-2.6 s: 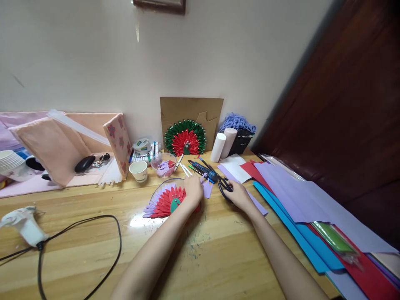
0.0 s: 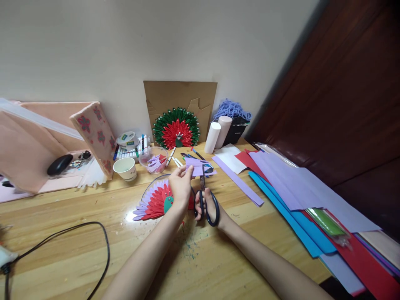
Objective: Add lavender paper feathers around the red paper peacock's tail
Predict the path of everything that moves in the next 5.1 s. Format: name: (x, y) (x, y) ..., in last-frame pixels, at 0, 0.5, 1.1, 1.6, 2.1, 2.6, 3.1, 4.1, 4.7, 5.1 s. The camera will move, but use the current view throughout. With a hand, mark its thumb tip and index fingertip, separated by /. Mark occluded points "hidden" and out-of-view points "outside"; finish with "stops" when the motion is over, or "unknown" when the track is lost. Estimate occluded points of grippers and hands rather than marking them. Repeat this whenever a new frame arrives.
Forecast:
black-handled scissors: (206, 198) (207, 196) (208, 196) (209, 195) (209, 195) (212, 191) (217, 184) (221, 183) (222, 181) (216, 184)
small lavender paper piece: (195, 167) (197, 170) (198, 170) (200, 171) (200, 171) (202, 171) (199, 176) (200, 190) (204, 186) (197, 177)
left hand: (194, 166)/(192, 165) (198, 168)/(196, 169) (200, 169)/(197, 169) (202, 170)/(200, 170) (203, 171)/(200, 171) (203, 172)/(201, 172) (197, 169)/(195, 174) (202, 186)/(206, 179) (209, 188)/(204, 191) (198, 166)/(196, 172)
right hand: (208, 187)/(198, 200) (208, 183)/(200, 198) (210, 182)/(200, 198) (208, 181)/(201, 197) (208, 181)/(203, 196) (210, 177)/(205, 193) (216, 171)/(210, 186) (204, 193)/(211, 184) (204, 189)/(211, 183) (218, 171)/(205, 186)

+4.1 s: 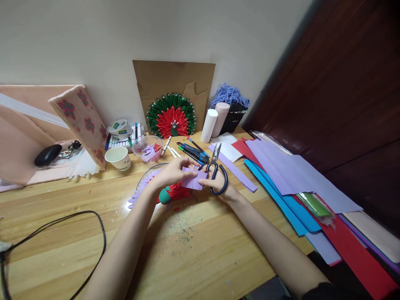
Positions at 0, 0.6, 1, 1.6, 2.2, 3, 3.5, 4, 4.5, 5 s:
black-handled scissors: (215, 171) (216, 169) (210, 171) (201, 183) (201, 184) (197, 188) (197, 189) (196, 191) (195, 193) (206, 180)
small lavender paper piece: (194, 178) (198, 174) (191, 165) (189, 164) (190, 162) (180, 165) (180, 167) (173, 170) (169, 172) (194, 160)
left hand: (196, 174)/(200, 167) (203, 176)/(198, 178) (192, 154)/(190, 160) (188, 153)/(187, 159) (188, 152)/(188, 158) (184, 153)/(183, 158) (186, 155)/(184, 160) (182, 159)/(180, 165) (179, 160)/(179, 164) (188, 154)/(189, 172)
right hand: (198, 180)/(205, 172) (198, 177)/(205, 171) (212, 159)/(199, 174) (211, 172)/(191, 191) (207, 179)/(195, 190) (205, 183)/(193, 197) (202, 184)/(193, 197) (203, 188)/(195, 201) (200, 190)/(195, 202) (208, 170)/(202, 185)

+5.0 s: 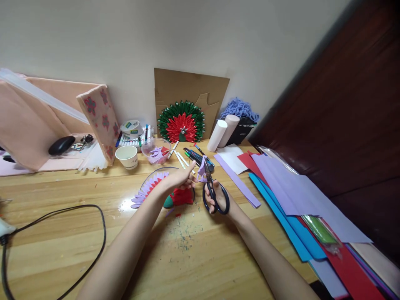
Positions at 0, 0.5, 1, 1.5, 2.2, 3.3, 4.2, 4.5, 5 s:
small lavender paper piece: (202, 167) (193, 159) (193, 157) (192, 160) (193, 163) (196, 165) (200, 166) (199, 165) (197, 163)
left hand: (197, 160)/(195, 178) (199, 161)/(195, 164) (203, 162)/(191, 158) (202, 167)/(192, 160) (193, 161)/(187, 157) (203, 168)/(197, 171) (205, 170)/(199, 173) (202, 166)/(197, 170) (196, 162)/(195, 165)
right hand: (215, 179)/(206, 193) (210, 182)/(203, 195) (219, 184)/(199, 198) (217, 186)/(202, 200) (208, 190)/(203, 201) (217, 186)/(202, 200) (212, 187)/(203, 199) (209, 186)/(204, 197) (206, 186)/(204, 196)

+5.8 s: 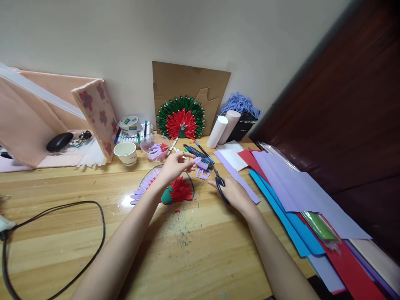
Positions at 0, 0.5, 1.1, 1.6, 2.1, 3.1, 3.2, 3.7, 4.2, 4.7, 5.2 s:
small lavender paper piece: (198, 161) (206, 173) (208, 175) stops
left hand: (196, 162)/(196, 159) (205, 176)/(205, 178) (210, 176)/(212, 175) (209, 178)/(211, 179) (210, 177)/(210, 177) (206, 176)/(210, 174) (208, 176)/(210, 174) (211, 174)/(211, 173) (209, 175)/(211, 176) (209, 179)/(209, 181) (209, 178)/(209, 184)
right hand: (210, 182)/(218, 189) (213, 174)/(210, 171) (211, 175)/(210, 173) (212, 178)/(210, 178) (213, 179)/(210, 179) (211, 175)/(212, 175) (210, 175)/(212, 175) (212, 176)/(211, 174) (213, 176)/(211, 176) (212, 179)/(211, 178) (215, 181)/(209, 179)

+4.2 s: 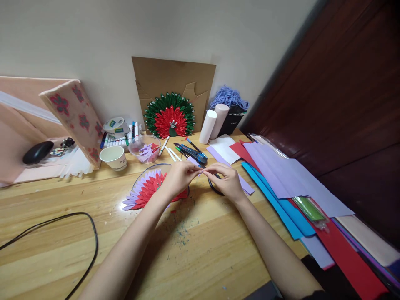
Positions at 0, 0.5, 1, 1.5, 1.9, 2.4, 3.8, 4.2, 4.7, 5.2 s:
left hand: (201, 172)/(204, 173) (201, 176)/(202, 178) (202, 175)/(202, 182) (204, 175)/(205, 178) (200, 175)/(200, 182) (204, 176)/(210, 173) (196, 174)/(199, 176) (203, 176)/(203, 176) (202, 178)/(203, 180) (199, 178)/(200, 181)

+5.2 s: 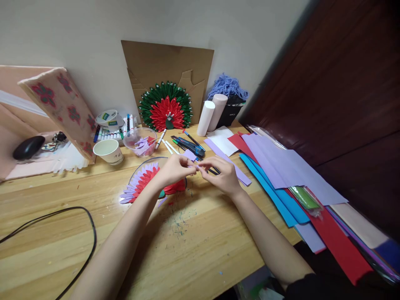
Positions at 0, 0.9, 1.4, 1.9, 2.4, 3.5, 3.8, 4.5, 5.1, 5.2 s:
left hand: (196, 170)/(197, 173) (196, 162)/(194, 163) (195, 160)/(193, 164) (195, 160)/(195, 162) (198, 160)/(196, 164) (195, 159)/(195, 158) (191, 155)/(191, 155) (192, 156)/(191, 157) (191, 160)/(190, 160) (186, 165)/(186, 164)
right hand: (202, 170)/(198, 167) (202, 164)/(201, 166) (201, 165)/(201, 164) (202, 166)/(201, 165) (202, 167)/(201, 167) (204, 167)/(202, 168) (204, 167)/(202, 167) (203, 167)/(201, 169) (200, 169)/(197, 164) (194, 173)/(192, 168)

